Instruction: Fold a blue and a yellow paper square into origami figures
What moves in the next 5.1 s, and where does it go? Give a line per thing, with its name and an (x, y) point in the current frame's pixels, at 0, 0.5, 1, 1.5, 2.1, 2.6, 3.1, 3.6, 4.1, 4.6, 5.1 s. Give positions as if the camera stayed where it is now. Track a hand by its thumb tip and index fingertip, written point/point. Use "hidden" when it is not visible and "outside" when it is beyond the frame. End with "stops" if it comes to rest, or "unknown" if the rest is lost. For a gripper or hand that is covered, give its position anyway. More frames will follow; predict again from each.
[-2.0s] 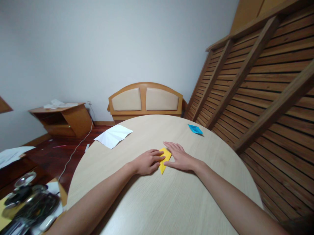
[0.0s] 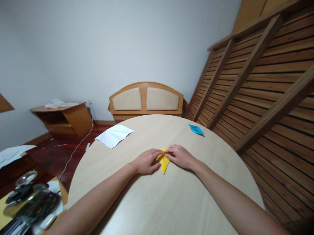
left hand: (160, 166)/(166, 154) (161, 163)/(166, 152) (160, 155)/(162, 149) (159, 157)/(162, 152) (157, 158)/(161, 155) (158, 156)/(159, 157) (156, 153)/(157, 153) (156, 151)/(155, 150) (155, 149)/(155, 149) (155, 149)/(155, 149) (158, 147)/(157, 148)
right hand: (166, 154)/(164, 155) (164, 155)/(166, 156) (167, 155)/(167, 156) (172, 158)/(169, 157) (174, 156)/(172, 155) (175, 155)/(173, 155) (172, 154)/(170, 154) (169, 148)/(169, 149) (166, 150)/(167, 151) stops

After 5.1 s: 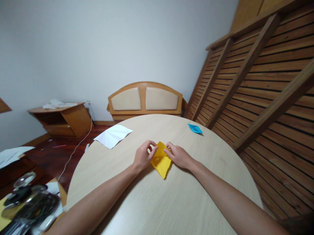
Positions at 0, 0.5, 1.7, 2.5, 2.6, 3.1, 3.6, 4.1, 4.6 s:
yellow origami paper: (161, 161) (161, 161) (165, 157) (168, 156) (168, 156) (167, 156) (166, 156) stops
left hand: (157, 147)/(156, 147) (158, 148)/(157, 148) (155, 146)/(156, 147) (158, 152)/(160, 153) (158, 153)/(161, 153) (159, 153)/(160, 154) (158, 155)/(158, 153) (159, 155)/(157, 156) (159, 157)/(158, 156)
right hand: (165, 150)/(165, 150) (164, 150)/(164, 151) (167, 147)/(168, 149) (168, 147)/(169, 147) (168, 148)/(169, 147) (167, 149)/(166, 147) (166, 151)/(165, 143) (168, 150)/(170, 151) (167, 151)/(168, 149)

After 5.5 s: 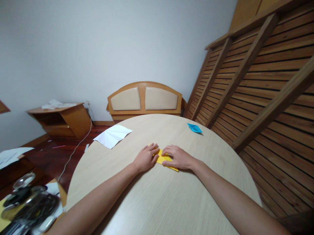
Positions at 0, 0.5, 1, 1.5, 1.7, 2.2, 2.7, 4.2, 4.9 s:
yellow origami paper: (161, 158) (158, 153) (161, 152) (161, 151) (161, 151) (161, 151) (161, 151) (165, 153) (162, 155)
left hand: (158, 156)/(161, 151) (155, 153)/(152, 145) (160, 159)/(163, 151) stops
right hand: (162, 163)/(162, 157) (163, 162)/(158, 156) (165, 157)/(159, 156) (168, 157)/(163, 155) (169, 156)/(164, 154) (168, 152)/(165, 152) (170, 151)/(165, 151) (170, 151)/(168, 151) (167, 157)/(165, 155)

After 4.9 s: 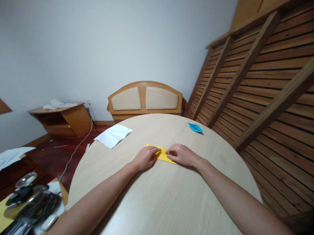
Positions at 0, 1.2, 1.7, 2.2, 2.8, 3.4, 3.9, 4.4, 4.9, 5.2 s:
yellow origami paper: (162, 155) (165, 161) (166, 161) (166, 160) (166, 159) (164, 157) stops
left hand: (155, 156)/(162, 152) (158, 158)/(166, 155) (161, 159)/(164, 154) (159, 163)/(162, 162) (158, 156)/(157, 158) (155, 154)/(155, 153) (156, 149)/(154, 150) (157, 146)/(157, 149) stops
right hand: (168, 156)/(166, 155) (168, 160)/(162, 155) (173, 158)/(167, 157) (174, 156)/(170, 156) (174, 154)/(171, 153) (169, 151)/(169, 151) (167, 152)/(168, 151) (165, 152)/(167, 153) (166, 152)/(167, 150) (169, 154)/(168, 151)

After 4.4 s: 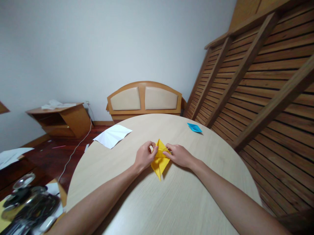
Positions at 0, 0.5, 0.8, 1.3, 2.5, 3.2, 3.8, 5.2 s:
yellow origami paper: (160, 159) (162, 160) (162, 160) (164, 160) (158, 159) (161, 156) (157, 152) (158, 152)
left hand: (157, 147)/(156, 149) (156, 149)/(158, 148) (155, 149)/(158, 148) (156, 149)/(156, 149) (152, 146)/(152, 145) (161, 156)/(164, 149) (154, 153)/(153, 146) (155, 153)/(156, 145)
right hand: (164, 153)/(166, 153) (166, 152)/(166, 151) (168, 154)/(167, 151) (165, 150)/(166, 150) (158, 166)/(156, 156) (162, 159)/(158, 160) (162, 158)/(158, 151) (157, 160)/(158, 147)

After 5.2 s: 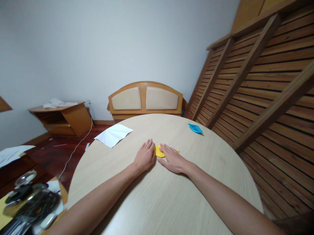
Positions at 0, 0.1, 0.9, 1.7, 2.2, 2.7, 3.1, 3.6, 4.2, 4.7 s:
left hand: (155, 153)/(156, 145) (160, 154)/(163, 146) (158, 155)/(157, 146) (160, 157)/(160, 148) (161, 156)/(162, 149) (160, 156)/(161, 155) (158, 153)/(159, 152) (155, 153)/(159, 153) (158, 160)/(162, 159) (161, 161)/(165, 161)
right hand: (157, 159)/(158, 147) (158, 160)/(158, 146) (159, 156)/(159, 146) (164, 156)/(164, 146) (163, 158)/(159, 152) (165, 154)/(165, 157) (166, 153)/(164, 154) (167, 154)/(161, 155) (172, 156)/(168, 159) (167, 154)/(163, 153)

